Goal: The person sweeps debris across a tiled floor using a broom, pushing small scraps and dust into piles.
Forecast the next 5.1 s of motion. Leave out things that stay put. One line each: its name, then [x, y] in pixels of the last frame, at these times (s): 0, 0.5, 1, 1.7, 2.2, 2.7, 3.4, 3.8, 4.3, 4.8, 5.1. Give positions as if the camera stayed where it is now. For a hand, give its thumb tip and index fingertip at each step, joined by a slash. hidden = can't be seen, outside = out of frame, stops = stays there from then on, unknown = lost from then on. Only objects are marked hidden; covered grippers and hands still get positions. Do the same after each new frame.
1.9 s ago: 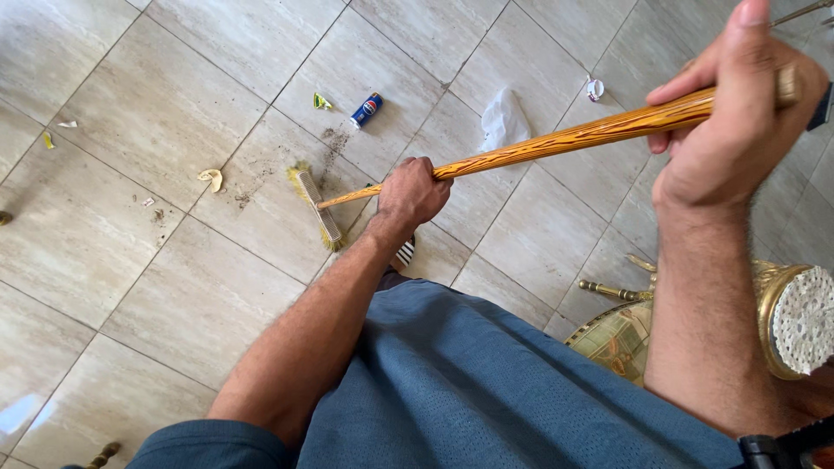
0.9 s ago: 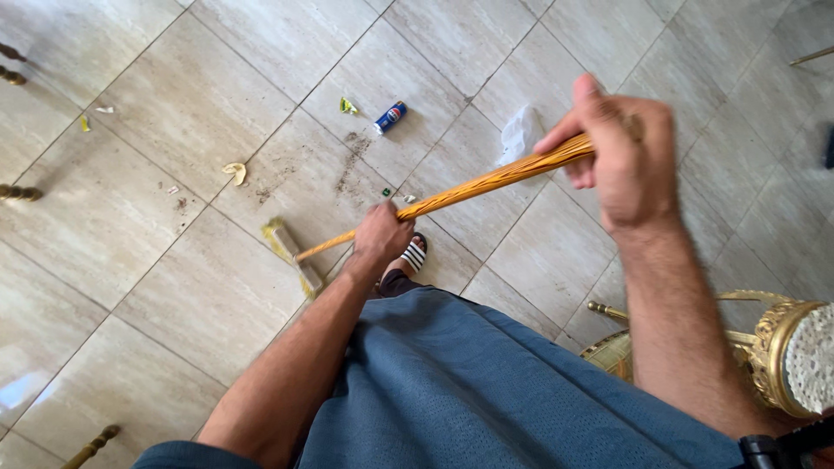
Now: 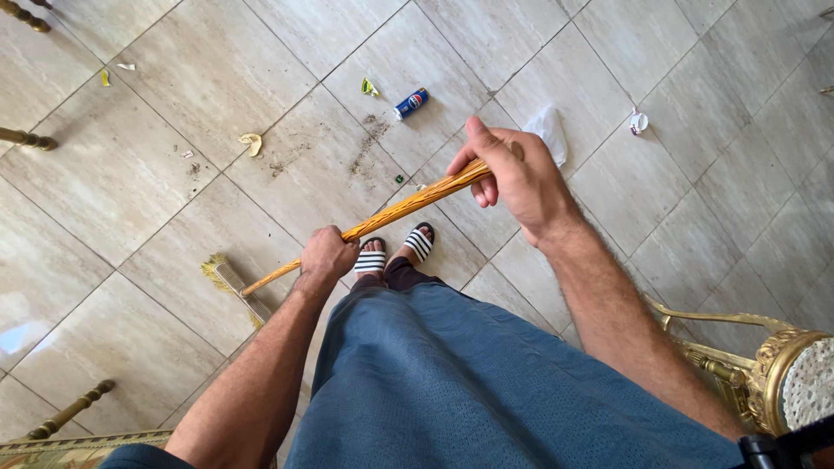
broom with orange wood-grain handle and yellow bristles: [365, 227] [448, 172] [337, 231] [390, 176] [385, 195] [477, 175] [419, 206] [491, 188] [469, 190] [421, 186] [370, 188]
left hand: [358, 239]/[342, 241] [449, 182]/[431, 187] [338, 240]/[323, 246] [396, 188]/[384, 192] [372, 211]/[363, 215] [454, 188]/[446, 185] [393, 219]/[386, 213] [455, 198]/[446, 194] [432, 198]/[423, 195] [400, 197]/[389, 198] [357, 201]/[346, 205]
right hand: [477, 125]/[458, 179] [728, 29]/[659, 118] [439, 121]/[433, 166] [552, 19]/[533, 97] [542, 67]/[513, 130] [730, 58]/[672, 127] [594, 139]/[545, 186] [733, 137]/[664, 185] [724, 129]/[647, 174] [638, 69]/[577, 136] [553, 29]/[512, 112]

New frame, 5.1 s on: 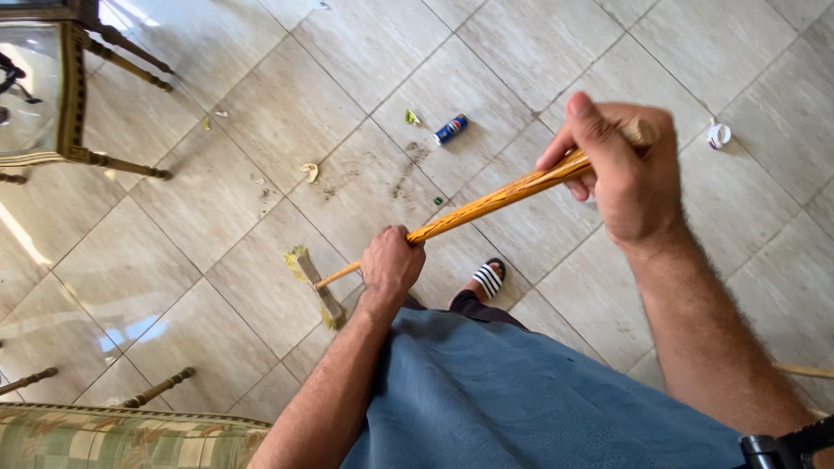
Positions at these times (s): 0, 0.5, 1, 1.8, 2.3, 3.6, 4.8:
broom with orange wood-grain handle and yellow bristles: [427, 231] [408, 262] [392, 277] [376, 274] [342, 267] [386, 195] [372, 205]
curved beige food scrap: [310, 171] [310, 171] [310, 171] [310, 171] [310, 171] [308, 192] [336, 186]
left hand: [417, 238]/[408, 241] [404, 266]/[397, 266] [390, 277]/[385, 273] [377, 276]/[373, 275] [344, 268]/[340, 270] [390, 208]/[386, 205] [378, 218]/[373, 218]
right hand: [581, 94]/[552, 162] [555, 157]/[533, 210] [521, 222]/[496, 243] [473, 223]/[454, 246] [432, 195]/[425, 229] [547, 93]/[521, 157] [486, 108]/[476, 160]

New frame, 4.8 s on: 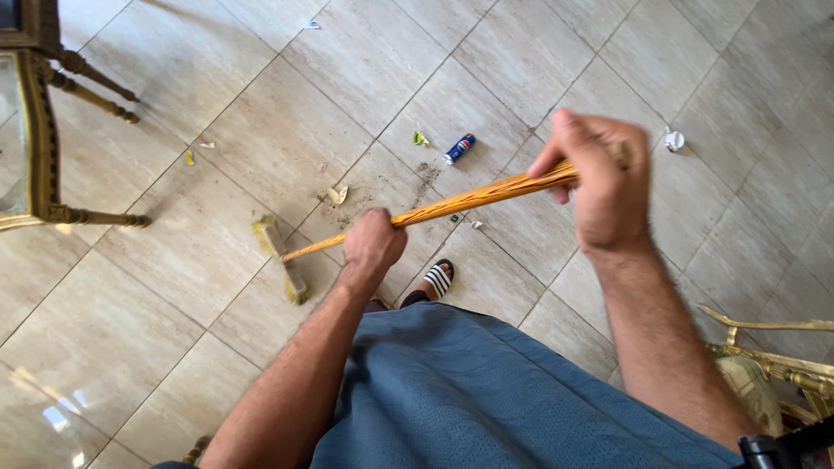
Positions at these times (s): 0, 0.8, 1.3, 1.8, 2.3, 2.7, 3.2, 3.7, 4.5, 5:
broom with orange wood-grain handle and yellow bristles: [409, 218] [430, 202] [355, 234] [424, 199] [391, 224] [289, 292] [362, 238] [365, 232] [475, 204] [389, 244]
left hand: [398, 230]/[391, 231] [423, 211]/[416, 210] [348, 247]/[340, 245] [409, 206]/[402, 205] [384, 232]/[376, 232] [295, 296]/[287, 297] [363, 240]/[358, 240] [362, 241]/[356, 239] [458, 216]/[443, 214] [377, 253]/[362, 252]
right hand: [569, 116]/[548, 167] [598, 101]/[569, 156] [458, 157]/[444, 201] [581, 115]/[551, 169] [548, 120]/[520, 177] [335, 222]/[341, 258] [457, 148]/[452, 205] [491, 135]/[473, 189] [713, 114]/[645, 170] [530, 177]/[482, 212]

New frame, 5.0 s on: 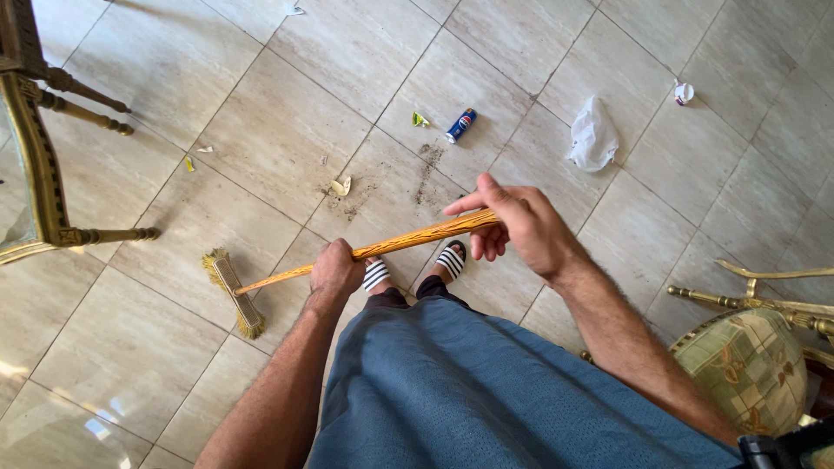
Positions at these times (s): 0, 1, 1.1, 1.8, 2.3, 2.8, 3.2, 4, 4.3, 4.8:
broom with orange wood-grain handle and yellow bristles: [370, 250] [401, 232] [377, 238] [407, 213] [362, 243] [387, 242] [425, 225] [432, 241] [492, 229] [402, 241]
curved beige food scrap: [341, 186] [341, 186] [341, 186] [341, 186] [341, 186] [341, 186] [335, 211] [377, 202] stops
left hand: [365, 257]/[351, 258] [396, 239]/[384, 239] [373, 248]/[364, 248] [403, 222]/[393, 221] [358, 249]/[351, 245] [378, 247]/[372, 241] [418, 226]/[416, 225] [417, 246]/[411, 241] [474, 232]/[465, 230] [387, 249]/[381, 248]
right hand: [488, 175]/[450, 213] [563, 132]/[510, 187] [510, 146]/[471, 193] [546, 129]/[506, 181] [475, 170]/[445, 208] [488, 177]/[461, 217] [628, 119]/[570, 177] [574, 173]/[539, 223] [715, 159]/[660, 203] [531, 164]/[503, 204]

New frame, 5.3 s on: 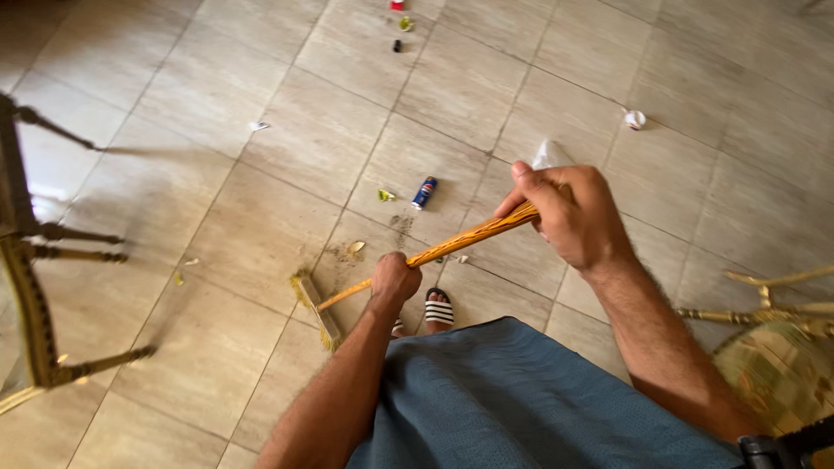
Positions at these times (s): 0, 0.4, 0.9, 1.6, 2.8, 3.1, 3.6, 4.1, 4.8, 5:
broom with orange wood-grain handle and yellow bristles: [422, 258] [459, 239] [385, 277] [472, 241] [449, 248] [428, 252] [387, 278] [436, 253] [402, 272] [421, 262]
left hand: [414, 268]/[407, 270] [451, 250]/[440, 252] [378, 289]/[370, 291] [458, 250]/[450, 248] [443, 257]/[436, 256] [424, 262]/[417, 263] [386, 289]/[379, 289] [433, 263]/[425, 261] [396, 281]/[389, 279] [416, 268]/[408, 264]
right hand: [517, 172]/[505, 216] [621, 131]/[586, 183] [466, 194]/[458, 232] [635, 157]/[609, 200] [585, 156]/[571, 196] [563, 141]/[550, 183] [457, 189]/[452, 228] [573, 155]/[555, 200] [480, 196]/[473, 231] [525, 190]/[514, 223]

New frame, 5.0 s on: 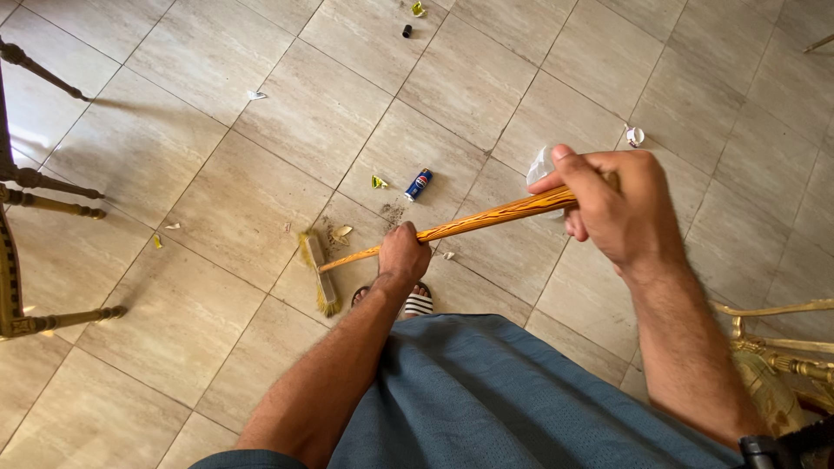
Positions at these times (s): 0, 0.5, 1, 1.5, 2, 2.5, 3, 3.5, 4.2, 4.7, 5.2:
broom with orange wood-grain handle and yellow bristles: [433, 233] [374, 253] [345, 283] [379, 255] [315, 303] [359, 260] [316, 298] [247, 374] [362, 262] [319, 301] [358, 265]
left hand: [422, 244]/[413, 239] [372, 263]/[366, 263] [348, 290]/[342, 288] [386, 251]/[381, 256] [326, 305]/[318, 304] [369, 256]/[364, 257] [330, 293]/[324, 293] [260, 370]/[255, 372] [372, 260]/[366, 259] [326, 301]/[319, 304] [365, 269]/[355, 271]
right hand: [560, 157]/[541, 193] [471, 154]/[462, 193] [394, 203]/[396, 239] [492, 141]/[480, 200] [349, 227]/[350, 258] [437, 165]/[434, 218] [371, 207]/[376, 247] [243, 328]/[259, 349] [438, 159]/[435, 210] [378, 220]/[380, 255] [431, 177]/[428, 217]

